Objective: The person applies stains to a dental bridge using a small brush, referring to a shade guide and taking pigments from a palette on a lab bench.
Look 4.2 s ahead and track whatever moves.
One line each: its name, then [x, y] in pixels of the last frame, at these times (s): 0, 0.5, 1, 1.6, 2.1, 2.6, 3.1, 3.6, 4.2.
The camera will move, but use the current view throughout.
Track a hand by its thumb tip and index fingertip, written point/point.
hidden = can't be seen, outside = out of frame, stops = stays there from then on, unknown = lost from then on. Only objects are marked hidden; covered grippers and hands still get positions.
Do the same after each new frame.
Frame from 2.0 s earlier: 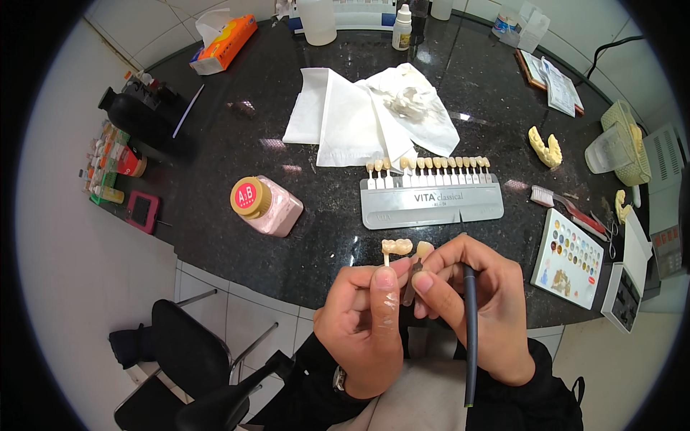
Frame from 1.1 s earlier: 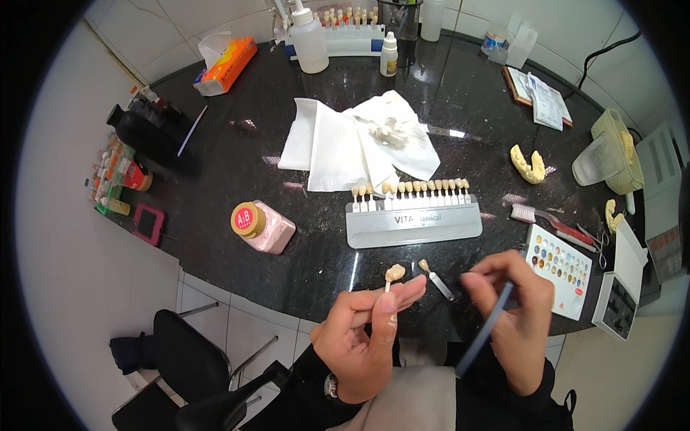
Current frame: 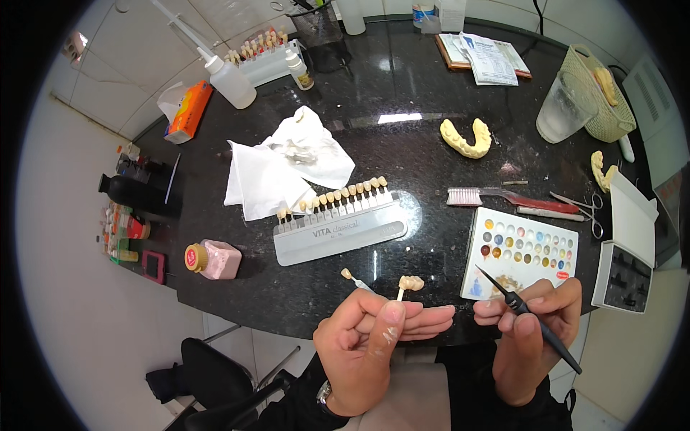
dental bridge on a stick: [411, 283] [438, 270] [450, 349] [435, 353] [400, 328] [405, 340] stops
black-handled stain brush: [533, 321] [569, 317] [612, 333] [567, 352] [486, 378] [476, 391] [478, 392] [477, 391] [483, 391]
left hand: [393, 299]/[404, 310] [421, 285]/[430, 295] [459, 343]/[452, 329] [430, 340]/[434, 328] [393, 331]/[394, 311] [395, 331]/[401, 322] stops
right hand: [528, 312]/[538, 301] [582, 314]/[577, 303] [619, 317]/[614, 313] [559, 355]/[566, 328] [467, 390]/[500, 353] [442, 396]/[478, 374] [447, 402]/[476, 382] [438, 397]/[471, 374] [449, 400]/[479, 379]

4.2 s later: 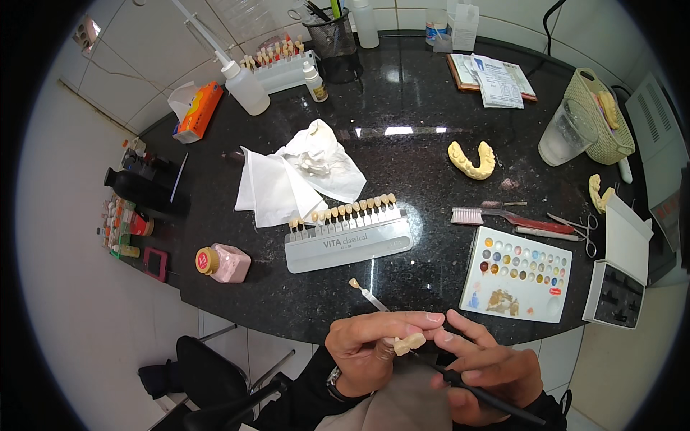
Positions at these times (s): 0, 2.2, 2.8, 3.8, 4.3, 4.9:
right hand: [448, 400]/[475, 381] [447, 401]/[480, 374] [450, 399]/[484, 373] [454, 413]/[481, 388] [447, 411]/[475, 391] [444, 397]/[482, 379]

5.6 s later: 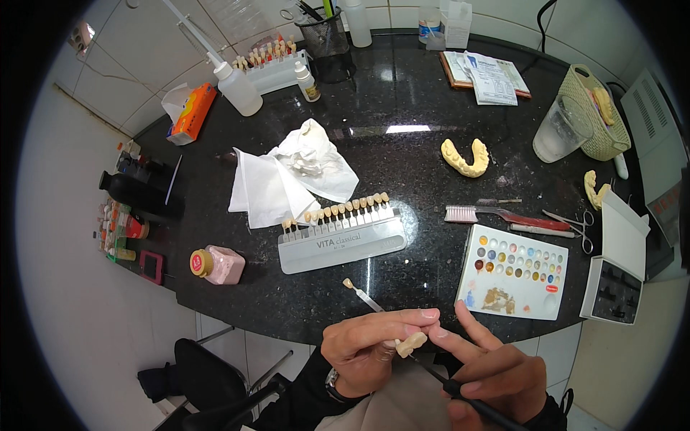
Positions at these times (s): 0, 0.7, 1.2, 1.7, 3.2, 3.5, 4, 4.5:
dental bridge on a stick: [412, 344] [406, 341] [405, 351] [406, 297] [423, 350] [427, 353] [435, 356] [439, 358]
black-handled stain brush: [474, 402] [504, 376] [533, 348] [505, 350] [545, 339] [540, 364] [544, 390] [539, 398]
left hand: [405, 341]/[404, 325] [400, 342]/[395, 321] [388, 340]/[409, 327] [397, 303]/[403, 306] [423, 336]/[424, 333] [428, 337]/[426, 333] [440, 334]/[432, 336] [440, 335]/[436, 337]
right hand: [444, 403]/[479, 383] [491, 383]/[491, 360] [517, 364]/[510, 324] [464, 352]/[478, 324] [530, 349]/[528, 319] [490, 364]/[514, 341] [496, 387]/[514, 366] [474, 379]/[500, 369]

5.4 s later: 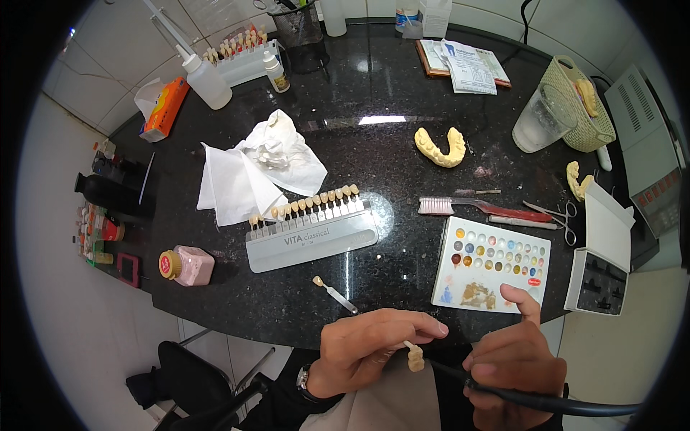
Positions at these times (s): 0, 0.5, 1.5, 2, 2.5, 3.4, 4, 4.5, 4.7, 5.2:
dental bridge on a stick: [416, 358] [416, 359] [420, 360] [420, 359] [418, 359] [416, 358] [413, 300] [406, 304] [412, 329] [408, 352]
black-handled stain brush: [524, 399] [524, 398] [533, 401] [531, 399] [533, 397] [540, 391] [457, 375] [462, 380] [524, 382] [528, 352]
right hand: [455, 380]/[486, 369] [453, 384]/[486, 368] [466, 385]/[496, 371] [463, 387]/[495, 370] [465, 387]/[493, 371] [480, 406]/[503, 370] [421, 362]/[429, 364] [428, 369]/[445, 368] [489, 377]/[508, 362] [499, 360]/[509, 329]

